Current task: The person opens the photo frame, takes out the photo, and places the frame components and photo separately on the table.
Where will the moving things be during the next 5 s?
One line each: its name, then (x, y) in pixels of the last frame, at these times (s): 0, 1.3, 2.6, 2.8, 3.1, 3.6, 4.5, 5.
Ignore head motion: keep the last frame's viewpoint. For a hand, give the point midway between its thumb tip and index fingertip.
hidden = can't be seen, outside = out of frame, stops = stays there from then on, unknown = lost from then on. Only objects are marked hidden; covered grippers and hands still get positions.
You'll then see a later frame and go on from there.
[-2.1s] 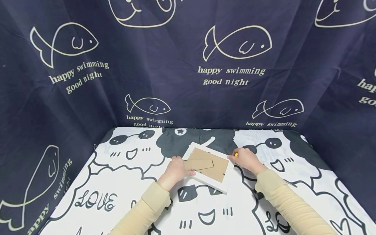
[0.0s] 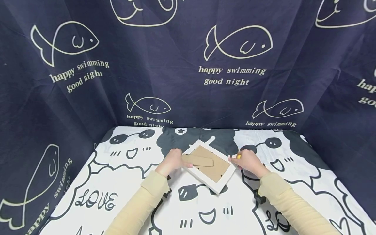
yellow and black screwdriver: (239, 157) (238, 163) (236, 160) (235, 159) (234, 158) (233, 158) (232, 159) (231, 161)
left hand: (190, 160) (191, 158) (190, 169) (191, 171) (191, 170) (192, 170) (191, 168) (190, 166)
right hand: (238, 163) (236, 168) (235, 166) (233, 165) (230, 163) (230, 163) (231, 164) (230, 167)

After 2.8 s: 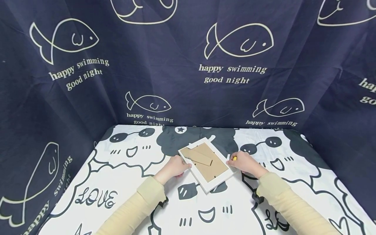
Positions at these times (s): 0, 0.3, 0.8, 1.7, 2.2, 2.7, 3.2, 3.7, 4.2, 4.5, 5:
yellow and black screwdriver: (235, 158) (233, 157) (233, 157) (231, 158) (231, 161) (230, 163) (230, 165) (229, 167) (228, 168) stops
left hand: (191, 170) (191, 169) (192, 169) (191, 167) (189, 165) (188, 162) (189, 160) (191, 158) (190, 155) stops
right hand: (233, 164) (230, 162) (230, 162) (230, 163) (230, 166) (229, 171) (228, 174) (228, 176) (226, 177) stops

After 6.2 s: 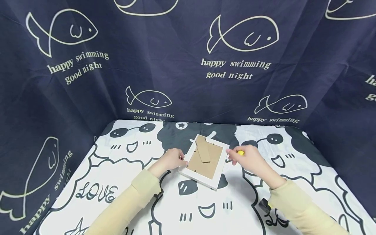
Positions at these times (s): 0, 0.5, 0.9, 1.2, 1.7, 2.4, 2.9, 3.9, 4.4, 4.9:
yellow and black screwdriver: (241, 153) (259, 150) (253, 148) (244, 150) (231, 152) (225, 151) stops
left hand: (189, 162) (190, 169) (191, 168) (190, 167) (190, 165) stops
right hand: (233, 156) (260, 139) (273, 142) (269, 147) (253, 151) (247, 149) (246, 148) stops

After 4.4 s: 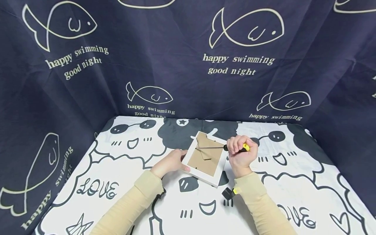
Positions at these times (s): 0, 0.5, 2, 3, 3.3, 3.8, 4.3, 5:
yellow and black screwdriver: (226, 148) (227, 147) (213, 136) (219, 141) (216, 139) (200, 126) (189, 115) (196, 121)
right hand: (248, 146) (250, 144) (227, 125) (235, 134) (229, 130) (204, 114) (190, 106) (197, 114)

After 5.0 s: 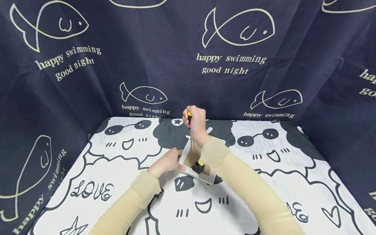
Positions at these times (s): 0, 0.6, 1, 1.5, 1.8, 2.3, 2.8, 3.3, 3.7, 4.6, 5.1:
yellow and black screwdriver: (190, 121) (205, 132) (206, 143) (214, 146) (229, 143) (231, 137) (232, 133) (231, 131) (231, 135) (227, 137) (227, 138)
right hand: (191, 113) (208, 125) (211, 139) (227, 142) (236, 139) (237, 136) (231, 136) (228, 135) (231, 139) (225, 142) (226, 142)

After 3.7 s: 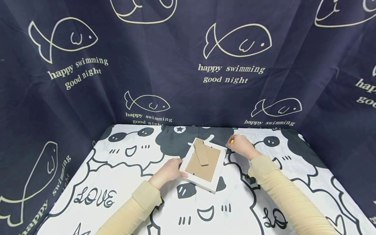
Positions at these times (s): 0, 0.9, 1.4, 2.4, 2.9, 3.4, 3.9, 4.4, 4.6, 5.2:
yellow and black screwdriver: (232, 141) (228, 144) (228, 144) (228, 144) (228, 144) (229, 145) (232, 145) (234, 147) (235, 147) (238, 151)
left hand: (189, 169) (188, 172) (187, 172) (187, 173) (187, 174) (187, 174) (185, 172) (183, 168) (183, 166) (182, 162)
right hand: (232, 145) (227, 148) (227, 148) (227, 149) (227, 149) (228, 148) (231, 151) (233, 153) (234, 154) (236, 157)

